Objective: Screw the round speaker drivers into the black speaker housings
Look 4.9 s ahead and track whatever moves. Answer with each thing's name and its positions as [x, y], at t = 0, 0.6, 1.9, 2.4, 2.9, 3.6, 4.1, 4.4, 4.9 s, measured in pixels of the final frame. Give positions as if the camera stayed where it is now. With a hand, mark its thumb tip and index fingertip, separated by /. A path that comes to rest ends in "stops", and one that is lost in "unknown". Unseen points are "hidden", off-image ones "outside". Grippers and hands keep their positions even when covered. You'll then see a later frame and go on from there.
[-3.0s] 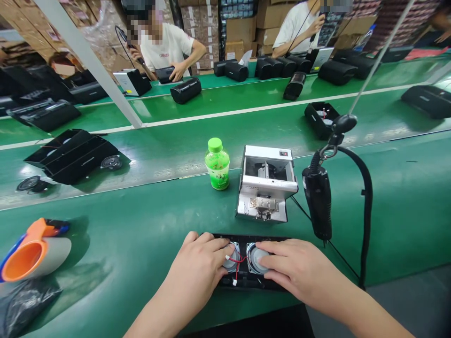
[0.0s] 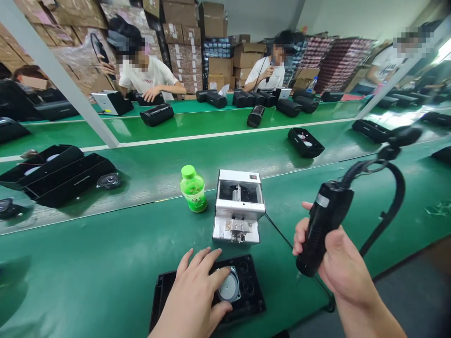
black electric screwdriver: [323, 228] [334, 216] [308, 254] [287, 240] [280, 265] [294, 270] [275, 210] [281, 243] [292, 306]
left hand: [216, 300]/[229, 270] [225, 300]/[228, 276] [230, 308]/[226, 282] [230, 309]/[226, 283] [232, 308]/[228, 280] [231, 306]/[227, 278] [232, 307]/[228, 278] [231, 304]/[229, 276] [231, 303]/[227, 279]
right hand: [339, 227]/[304, 207] [360, 225]/[303, 204] [375, 295]/[264, 225] [326, 270]/[250, 227] [297, 292]/[240, 253] [343, 311]/[265, 221] [297, 239]/[240, 197] unknown

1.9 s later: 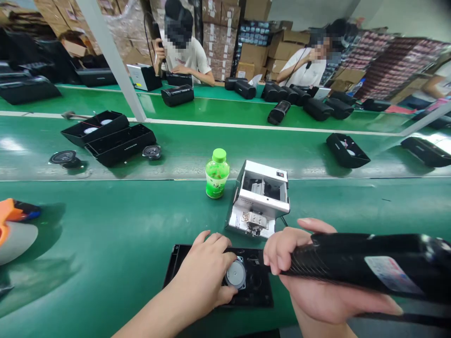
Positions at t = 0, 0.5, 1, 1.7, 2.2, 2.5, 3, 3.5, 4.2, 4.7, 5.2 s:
black electric screwdriver: [359, 263] [325, 244] [309, 266] [342, 275] [326, 210] [327, 245] [329, 309] outside [376, 304] [330, 216] [325, 210]
black speaker housing: [219, 276] [220, 278] [222, 278] [223, 278] [224, 276] [221, 275] [222, 276] [223, 280] [223, 279] [222, 289] [224, 287]
left hand: [235, 293]/[234, 268] [235, 294]/[234, 270] [236, 294]/[236, 268] [236, 292]/[235, 266] [237, 293]/[236, 266] [237, 290]/[237, 264] [236, 289]/[235, 267] [238, 293]/[236, 268] [238, 294]/[236, 269] [240, 334]/[231, 293] [237, 321]/[231, 293]
right hand: outside/[306, 223] [376, 284]/[280, 222] [330, 297]/[264, 245] [418, 332]/[309, 219] [361, 244]/[279, 190] unknown

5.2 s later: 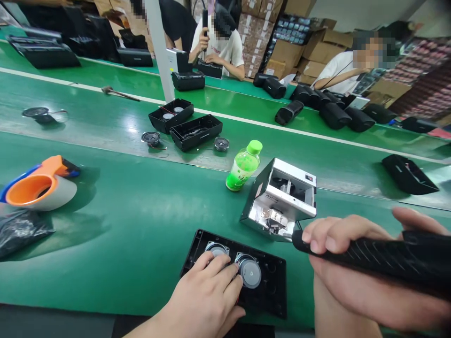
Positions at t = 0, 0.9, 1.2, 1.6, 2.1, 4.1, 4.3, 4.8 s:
black electric screwdriver: [381, 215] [372, 204] [375, 235] [320, 253] [309, 254] outside [375, 227] [343, 269]
black speaker housing: [236, 273] [236, 271] [236, 273] [235, 273] [236, 275] [242, 258] stops
left hand: [246, 306]/[243, 280] [247, 303]/[242, 279] [249, 305]/[240, 280] [247, 307]/[241, 281] [247, 308]/[242, 281] [204, 219]/[209, 201] [181, 168]/[174, 158] [185, 169]/[178, 158]

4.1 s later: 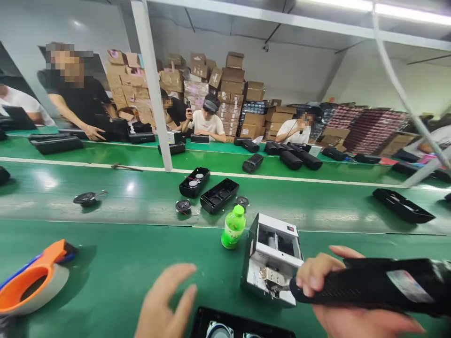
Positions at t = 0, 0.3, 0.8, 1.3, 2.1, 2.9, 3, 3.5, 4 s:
black electric screwdriver: [373, 284] [325, 282] [321, 330] outside outside outside outside [348, 306] [329, 263]
black speaker housing: [243, 329] [243, 329] [243, 329] outside outside outside outside outside outside
left hand: [204, 293]/[208, 268] [180, 233]/[172, 222] [183, 233]/[176, 222] outside/[212, 295] outside/[215, 294] outside/[215, 297] outside/[214, 296] outside/[228, 337] outside
right hand: outside/[334, 249] [368, 336]/[292, 264] unknown

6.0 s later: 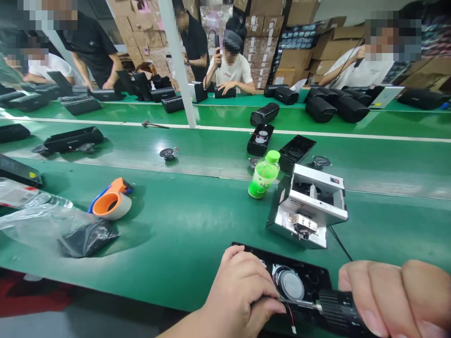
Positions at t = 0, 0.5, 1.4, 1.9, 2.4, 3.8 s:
black electric screwdriver: hidden hidden [376, 258] [354, 248] [341, 240] outside
left hand: [288, 302]/[277, 299] [275, 291]/[272, 294] [255, 291]/[258, 266] [257, 290]/[258, 267] [259, 290]/[257, 265] [254, 286]/[259, 263]

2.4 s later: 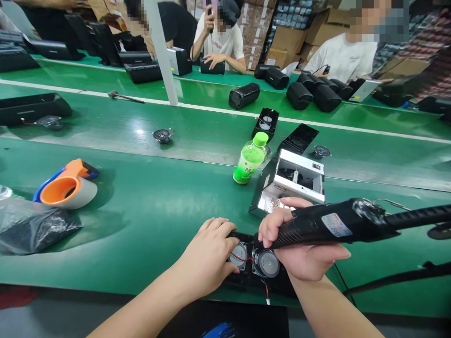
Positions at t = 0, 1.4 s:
black electric screwdriver: [324, 224] outside

